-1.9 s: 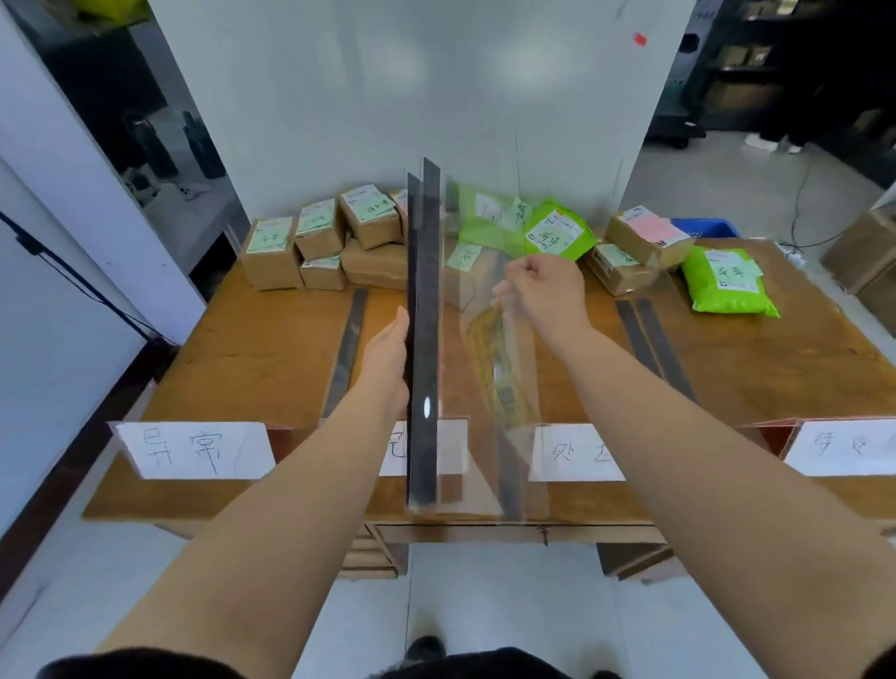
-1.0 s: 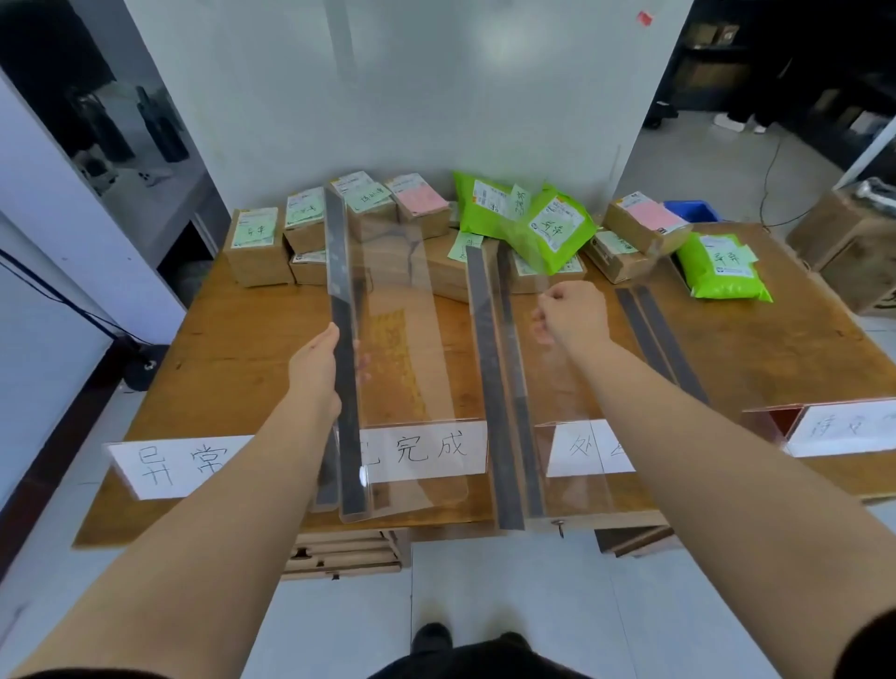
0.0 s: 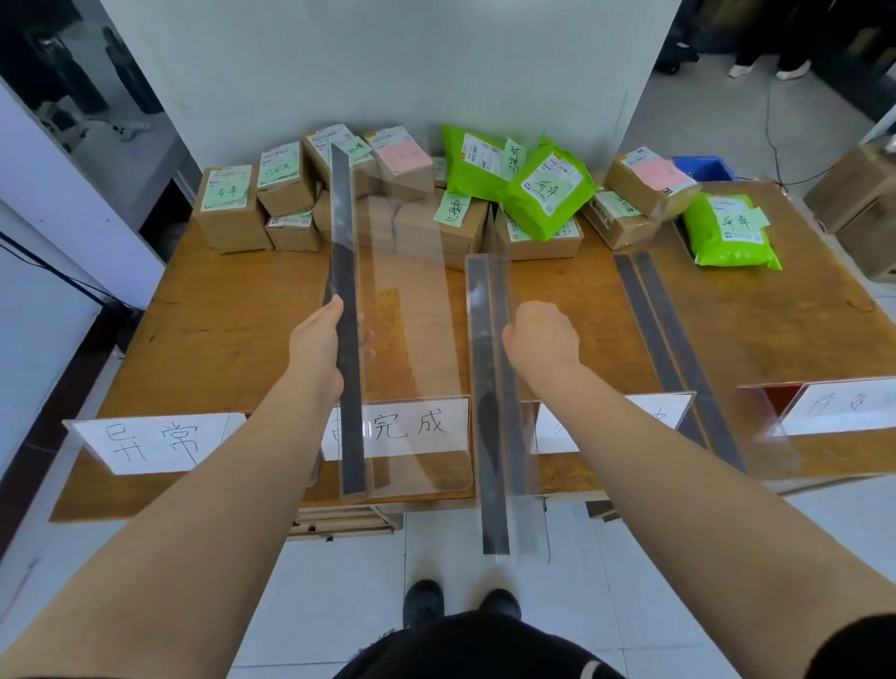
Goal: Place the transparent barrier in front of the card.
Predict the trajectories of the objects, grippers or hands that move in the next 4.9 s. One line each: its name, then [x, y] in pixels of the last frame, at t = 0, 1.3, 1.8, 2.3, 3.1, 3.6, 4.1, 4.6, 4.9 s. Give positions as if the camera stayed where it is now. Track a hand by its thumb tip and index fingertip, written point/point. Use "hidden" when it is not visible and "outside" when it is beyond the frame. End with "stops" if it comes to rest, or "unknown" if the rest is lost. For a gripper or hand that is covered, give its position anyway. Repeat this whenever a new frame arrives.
transparent barrier with black strip: [501, 392] [485, 379] [484, 376] [482, 375] [409, 346] stops
transparent barrier with black strip: [392, 329] [389, 334] [379, 333] [374, 337] [295, 321] [307, 367] [316, 328] [319, 352] [305, 362]
left hand: [342, 298]/[355, 309] [343, 305]/[356, 314] [332, 312]/[347, 320] [325, 320]/[343, 328] [213, 295]/[227, 293] [228, 319]/[245, 312] [217, 305]/[259, 329] [262, 325]/[262, 324] [267, 326]/[273, 316]
right hand: [519, 322]/[518, 331] [509, 325]/[509, 325] [513, 328]/[506, 321] [503, 313]/[503, 313] [304, 250]/[288, 272] [300, 283]/[302, 308] [298, 237]/[288, 246] [298, 261]/[296, 282] [293, 286]/[298, 298]

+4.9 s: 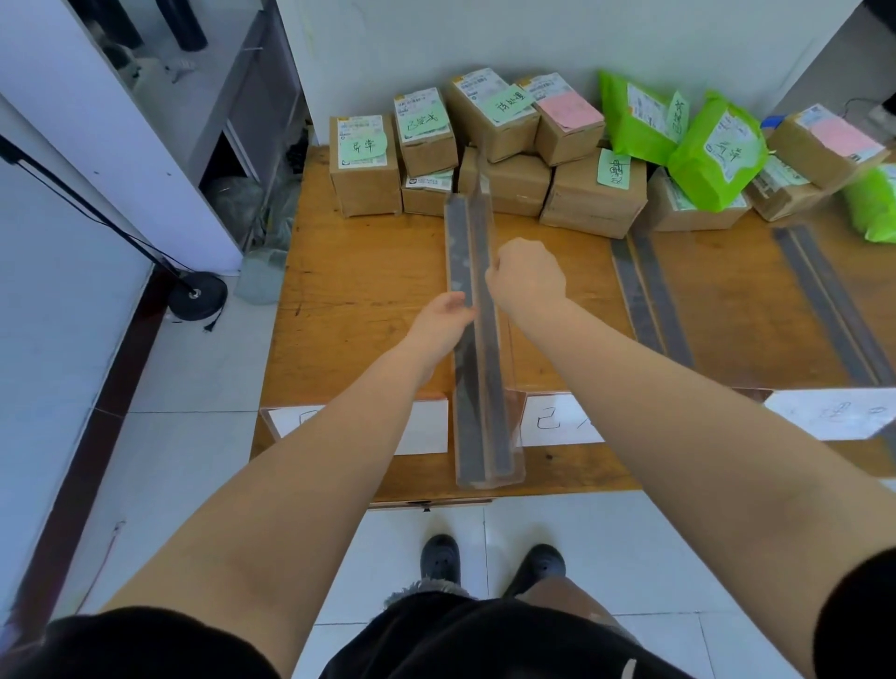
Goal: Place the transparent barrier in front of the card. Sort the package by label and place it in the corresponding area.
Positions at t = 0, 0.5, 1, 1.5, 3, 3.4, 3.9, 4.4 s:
left hand: [476, 305]/[464, 292] [506, 352]/[503, 321] [503, 336]/[492, 306] [502, 322]/[487, 297] [453, 206]/[439, 168] [332, 165]/[317, 124] [341, 177]/[334, 167] [322, 170]/[317, 175]
right hand: [502, 260]/[501, 274] [489, 288]/[486, 305] [479, 288]/[485, 308] [478, 286]/[483, 303] [543, 209]/[528, 163] [405, 160]/[413, 134] [379, 169]/[403, 170] [364, 151]/[388, 174]

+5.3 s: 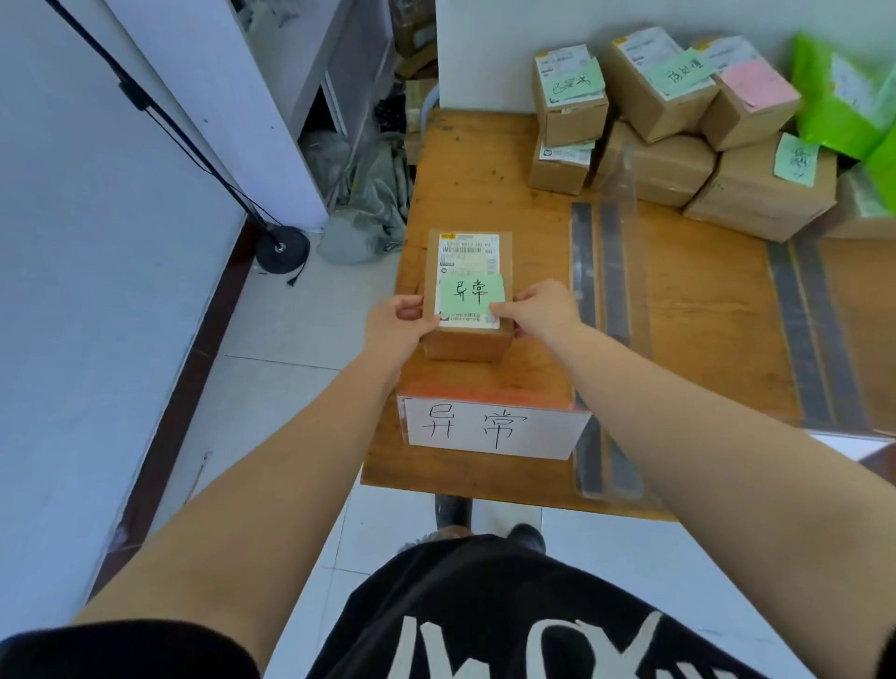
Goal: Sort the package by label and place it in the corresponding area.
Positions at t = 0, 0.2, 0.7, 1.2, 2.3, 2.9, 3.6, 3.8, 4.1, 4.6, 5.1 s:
cardboard box with green 已完成 note: [570, 94] [570, 94] [570, 94] [564, 86] [864, 180] [763, 289] [710, 330] [716, 309] stops
cardboard box with green 处理中 note: [561, 165] [561, 165] [561, 165] [561, 165] [561, 165] [561, 165] [561, 165] [561, 165] [561, 165] [561, 165] [546, 136]
left hand: [439, 318]/[423, 301] [440, 320]/[420, 300] [526, 96]/[506, 84] [551, 95]/[549, 94] [831, 227]/[801, 202] [756, 307]/[727, 292] [708, 353]/[690, 339] [726, 273]/[698, 248] [647, 144]/[610, 108] [549, 123]/[527, 109] [524, 140]/[515, 145]
right hand: [488, 311]/[506, 318] [487, 315]/[503, 315] [563, 99]/[592, 101] [584, 77]/[603, 79] outside [811, 319]/[816, 300] [747, 362]/[751, 333] [748, 294]/[764, 253] [689, 171]/[700, 129] [578, 127]/[601, 100] [555, 143]/[561, 134]

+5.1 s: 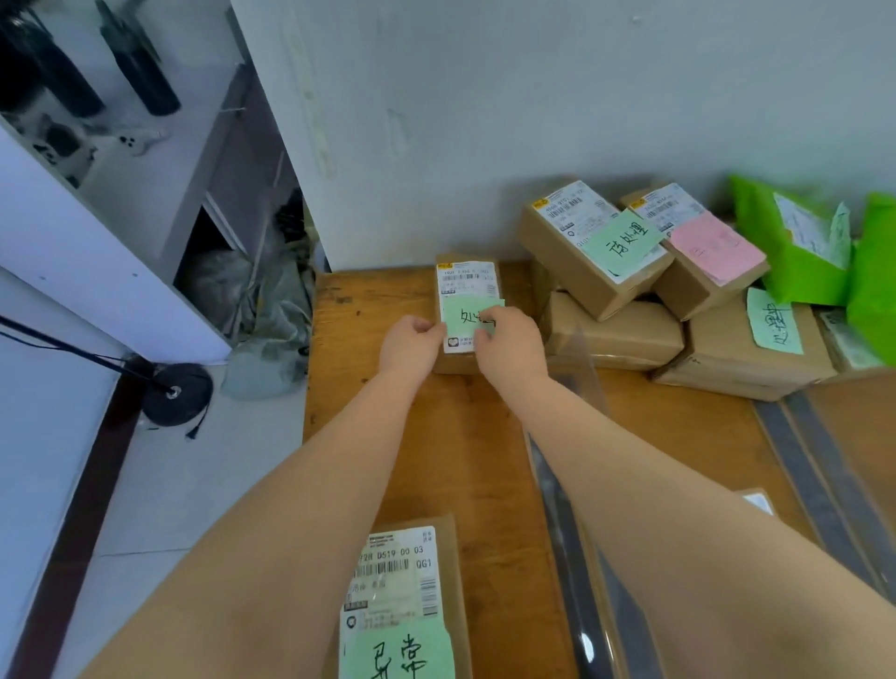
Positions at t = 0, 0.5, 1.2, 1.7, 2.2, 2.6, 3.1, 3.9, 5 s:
cardboard box with green 处理中 note: [469, 314] [447, 291] outside outside outside outside outside stops
cardboard box with green 待处理 note: [595, 248] [595, 248] [595, 248] [595, 248] [595, 248] [595, 248] [595, 248] [602, 246] [707, 203]
left hand: [442, 323]/[432, 321] [416, 320]/[403, 314] outside outside outside outside outside [671, 294]/[615, 264] [787, 253]/[730, 211]
right hand: [483, 324]/[488, 305] [468, 313]/[477, 291] outside outside outside outside outside [704, 297]/[692, 255] [816, 250]/[816, 206]

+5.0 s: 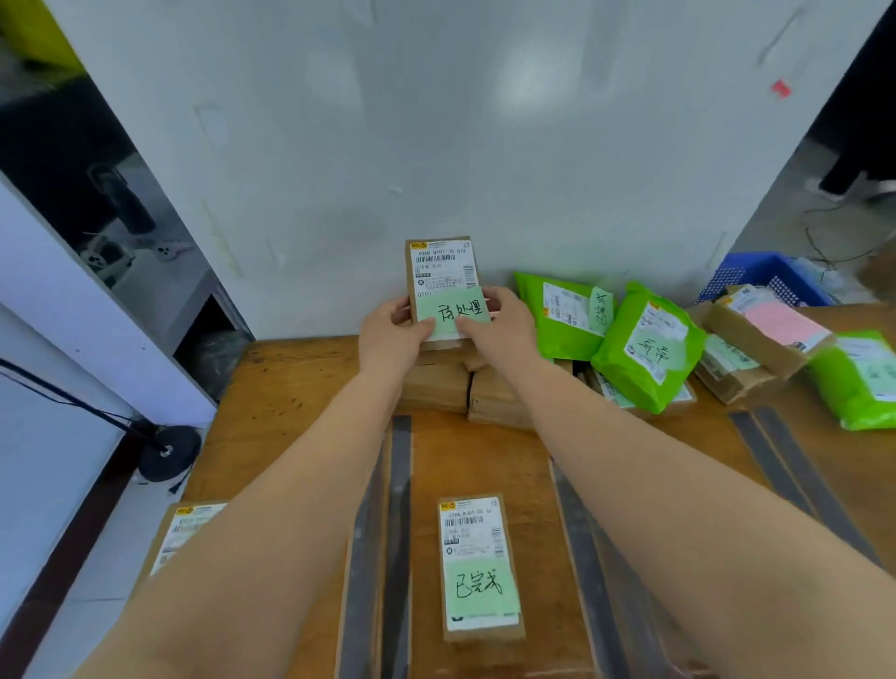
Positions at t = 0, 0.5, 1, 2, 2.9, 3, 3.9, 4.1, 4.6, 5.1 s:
cardboard box with green 待处理 note: [447, 291] outside outside outside outside stops
green mailer bag with 异常 note: [858, 378] [858, 378] [858, 378] [858, 378] [862, 379] [864, 386] outside outside hidden outside
left hand: [432, 320]/[414, 296] outside outside outside [886, 388]/[834, 378] [894, 395]/[845, 385] outside outside unknown
right hand: [459, 318]/[474, 292] outside outside outside outside outside outside outside unknown

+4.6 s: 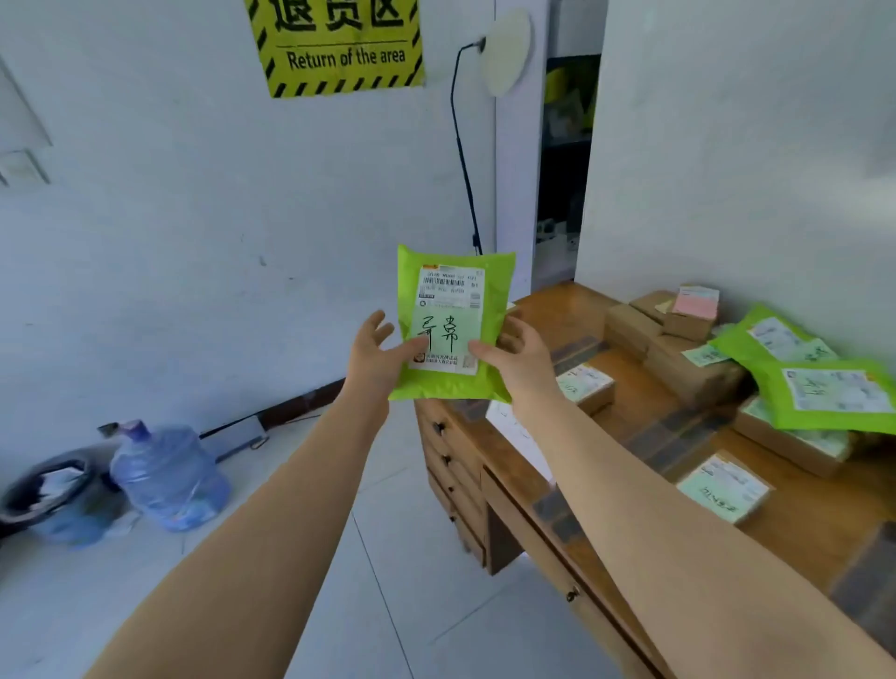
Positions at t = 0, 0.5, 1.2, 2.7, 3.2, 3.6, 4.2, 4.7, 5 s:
green mailer bag with 异常 note: [452, 325] [425, 303] [517, 294] [533, 371] [537, 378] [524, 389] stops
left hand: [426, 337]/[384, 310] [400, 300]/[388, 281] [482, 274]/[484, 266] [498, 319]/[511, 311] [486, 316]/[495, 304] [509, 291]/[517, 281] [602, 284]/[610, 276] [671, 304]/[670, 302] [679, 304]/[680, 306]
right hand: [466, 347]/[494, 321] [427, 305]/[442, 296] [501, 280]/[525, 280] [506, 342]/[533, 345] [493, 340]/[511, 329] [512, 301]/[526, 294] [628, 297]/[645, 284] [680, 308]/[701, 300] [702, 312]/[712, 319]

